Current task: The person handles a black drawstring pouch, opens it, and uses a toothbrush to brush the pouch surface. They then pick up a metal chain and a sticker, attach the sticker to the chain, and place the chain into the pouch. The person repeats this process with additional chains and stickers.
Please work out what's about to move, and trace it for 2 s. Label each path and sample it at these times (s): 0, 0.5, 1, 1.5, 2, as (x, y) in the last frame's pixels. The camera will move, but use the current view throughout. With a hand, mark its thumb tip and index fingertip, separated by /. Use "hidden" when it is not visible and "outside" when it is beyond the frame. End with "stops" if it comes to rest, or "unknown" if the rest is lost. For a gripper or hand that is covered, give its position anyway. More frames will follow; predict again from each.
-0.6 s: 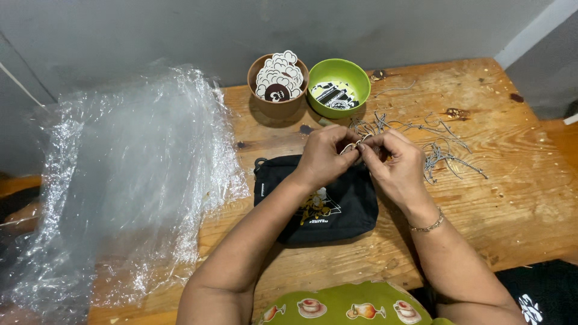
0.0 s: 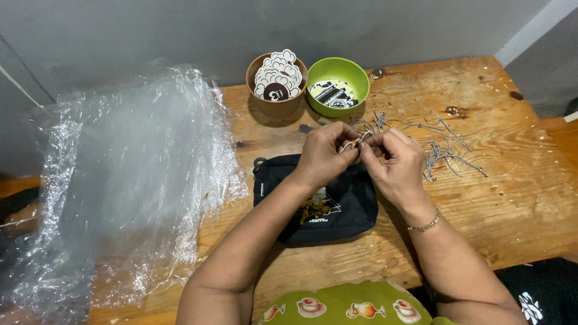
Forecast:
brown and white skull sticker tag with string: (352, 144) (352, 144) (350, 152) (354, 167) (355, 172)
left hand: (358, 148)/(357, 136) (355, 147)/(359, 137) (357, 148)/(361, 124) (356, 146)/(360, 149) (356, 153)/(357, 151)
right hand: (361, 144)/(366, 146) (360, 143)/(365, 147) (356, 144)/(355, 139) (363, 152)/(359, 149) (361, 157)/(362, 153)

